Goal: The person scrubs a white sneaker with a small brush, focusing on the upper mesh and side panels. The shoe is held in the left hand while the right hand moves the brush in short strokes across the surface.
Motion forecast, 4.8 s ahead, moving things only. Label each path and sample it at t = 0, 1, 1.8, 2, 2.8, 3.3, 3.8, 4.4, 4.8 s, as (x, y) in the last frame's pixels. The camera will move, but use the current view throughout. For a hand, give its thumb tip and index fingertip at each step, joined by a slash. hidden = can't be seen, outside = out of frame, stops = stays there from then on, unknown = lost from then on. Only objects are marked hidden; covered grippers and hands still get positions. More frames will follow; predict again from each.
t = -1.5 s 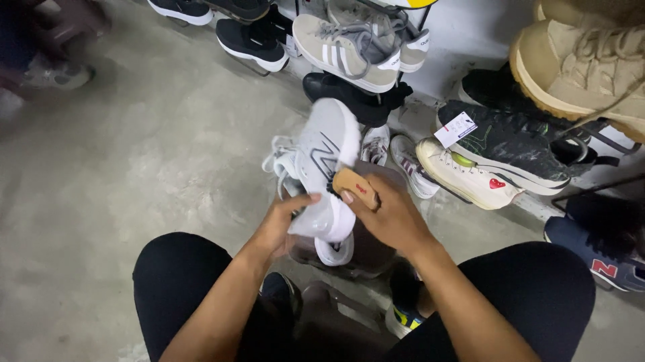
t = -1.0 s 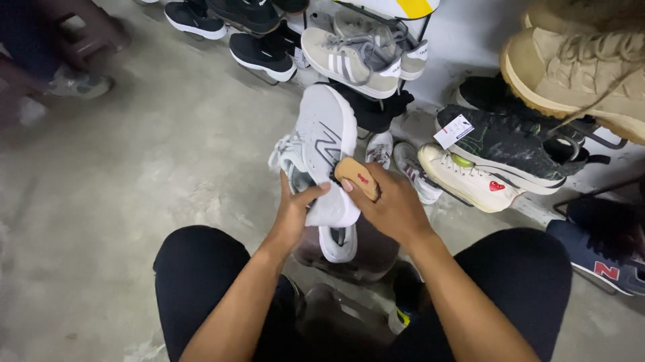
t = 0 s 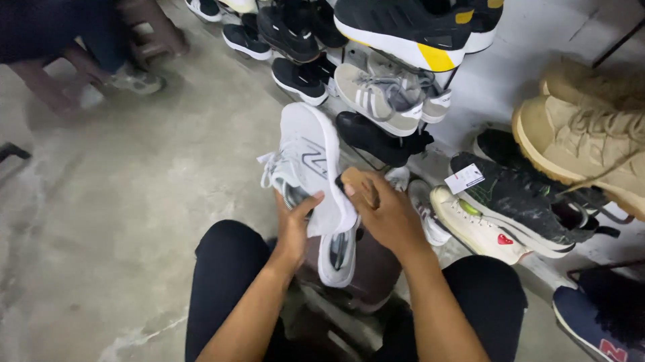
white sneaker with N logo: (310, 168) (304, 159) (304, 166) (309, 178) (315, 177) (309, 176) (314, 170) (323, 175) (313, 187)
small wooden brush: (359, 186) (338, 190) (340, 199) (338, 189) (344, 184) (343, 188) (354, 186) (347, 175) (340, 184)
left hand: (327, 184)/(288, 162) (308, 183)/(281, 164) (301, 200)/(284, 172) (304, 215)/(297, 198) (301, 219)/(300, 216) (297, 220)/(293, 215) (302, 198)/(298, 197) (307, 217)/(307, 207) (294, 211)/(295, 180)
right hand: (345, 190)/(358, 174) (333, 204)/(339, 178) (334, 213)/(337, 191) (334, 201)/(342, 176) (337, 195)/(344, 171) (336, 202)/(342, 176) (347, 199)/(358, 178) (343, 182)/(353, 161) (330, 187)/(341, 170)

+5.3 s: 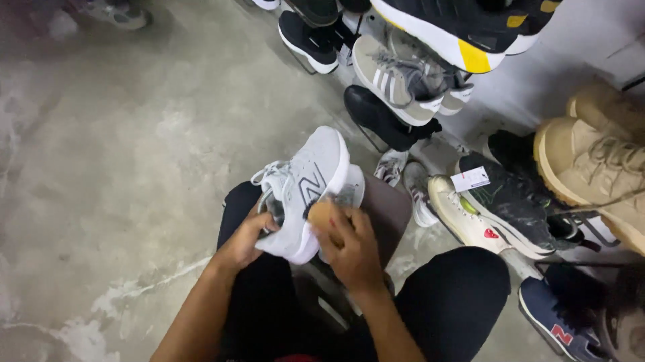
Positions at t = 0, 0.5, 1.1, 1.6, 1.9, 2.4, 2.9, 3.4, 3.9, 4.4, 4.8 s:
white sneaker with N logo: (307, 194) (319, 192) (319, 193) (325, 194) (326, 188) (320, 196) (320, 195) (320, 192) (324, 192) (323, 191) (318, 189)
small wooden brush: (324, 217) (321, 227) (327, 214) (326, 211) (321, 206) (334, 196) (338, 201) (331, 205) (330, 212) (338, 212) (331, 224)
left hand: (278, 222)/(283, 183) (283, 222)/(292, 189) (288, 224)/(303, 191) (289, 230)/(303, 194) (291, 229)/(307, 193) (293, 229)/(306, 193) (294, 226)/(302, 189) (292, 228)/(307, 193) (295, 226)/(308, 191) (311, 198)/(308, 180) (297, 199)/(297, 186)
right hand: (312, 227)/(327, 206) (311, 241)/(325, 215) (316, 223)/(326, 217) (313, 219)/(328, 210) (310, 217)/(323, 197) (326, 204)/(337, 194) (327, 210)/(340, 195) (320, 214)/(334, 201) (319, 223)/(331, 210) (327, 224)/(346, 206) (323, 238)/(335, 214)

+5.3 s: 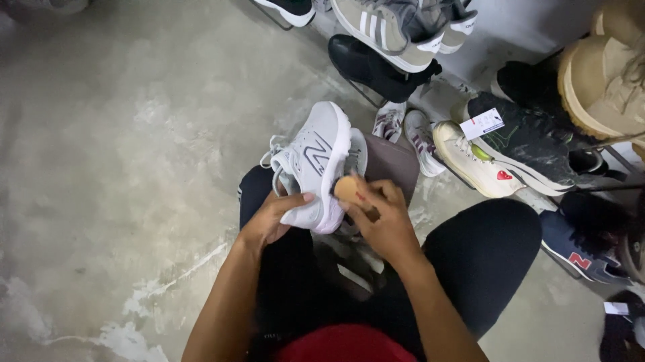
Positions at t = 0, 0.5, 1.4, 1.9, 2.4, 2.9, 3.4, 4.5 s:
small wooden brush: (351, 191) (336, 213) (329, 220) (327, 222) (333, 212) (346, 202) (354, 187) (354, 187)
left hand: (319, 191)/(310, 159) (306, 198)/(300, 169) (309, 196)/(301, 168) (312, 194)/(302, 163) (319, 197)/(306, 161) (323, 196)/(308, 162) stops
right hand: (346, 208)/(355, 182) (329, 232)/(337, 219) (325, 238)/(326, 214) (321, 240)/(327, 227) (325, 231)/(334, 217) (341, 208)/(342, 195) (352, 196)/(353, 181) (347, 199)/(348, 190)

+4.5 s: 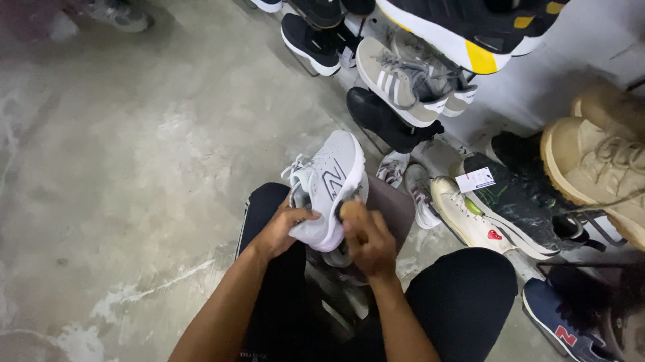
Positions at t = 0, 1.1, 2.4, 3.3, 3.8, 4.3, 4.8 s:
small wooden brush: (353, 213) (357, 213) (354, 179) (352, 189) (363, 181) (347, 201) (359, 190)
left hand: (324, 212)/(314, 181) (327, 222)/(317, 184) (329, 219)/(320, 181) (336, 229)/(324, 184) (335, 227)/(324, 181) stops
right hand: (345, 223)/(347, 214) (350, 219)/(364, 201) (343, 188)/(357, 168) (343, 195)/(352, 179) (354, 185)/(366, 171) (335, 207)/(345, 199) (350, 194)/(360, 177)

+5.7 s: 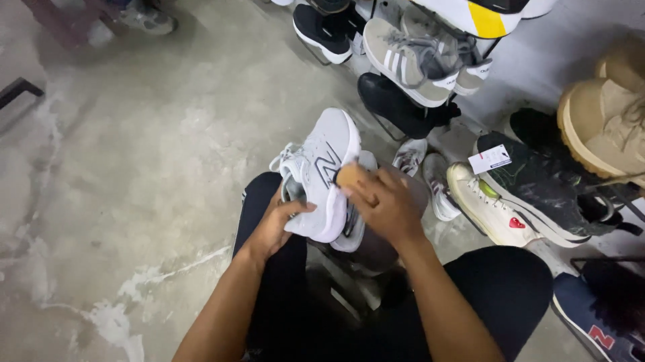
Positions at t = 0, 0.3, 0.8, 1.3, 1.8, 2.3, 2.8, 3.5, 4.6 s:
white sneaker with N logo: (322, 174) (298, 186) (300, 170) (355, 84) (374, 89) (370, 88) (366, 89) (371, 103) (377, 92)
small wooden brush: (353, 179) (337, 202) (345, 175) (369, 113) (387, 112) (405, 101) (407, 105) (407, 108) (396, 108)
left hand: (319, 205)/(306, 169) (299, 220)/(285, 183) (296, 199)/(297, 173) (337, 127)/(338, 131) (348, 92)/(359, 97) (364, 99)/(369, 108) (358, 111)/(356, 110) (360, 123)/(359, 123) (367, 135)/(369, 126)
right hand: (345, 190)/(355, 175) (332, 220)/(332, 187) (340, 194)/(346, 161) (368, 134)/(369, 118) (385, 118)/(393, 91) (413, 98)/(415, 82) (394, 122)/(408, 87) (401, 121)/(417, 95) (389, 122)/(405, 93)

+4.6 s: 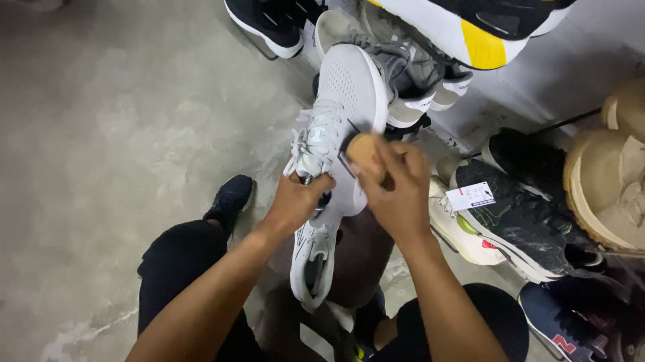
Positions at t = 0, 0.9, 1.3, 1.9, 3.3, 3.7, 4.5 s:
white sneaker with N logo: (341, 129) (340, 137) (344, 141) (348, 156) (336, 150) (318, 137) (314, 142)
small wooden brush: (366, 155) (359, 160) (370, 151) (379, 153) (367, 154) (350, 149) (348, 153)
left hand: (331, 186)/(333, 170) (347, 168)/(334, 147) (346, 162)/(334, 150) (320, 145)/(330, 145) (333, 147)/(318, 152) (315, 139)/(303, 140) (312, 139)/(302, 143)
right hand: (358, 170)/(377, 139) (342, 166)/(368, 140) (357, 160)/(382, 132) (366, 150)/(387, 130) (350, 155)/(373, 129) (343, 166)/(360, 135) (340, 163)/(356, 142)

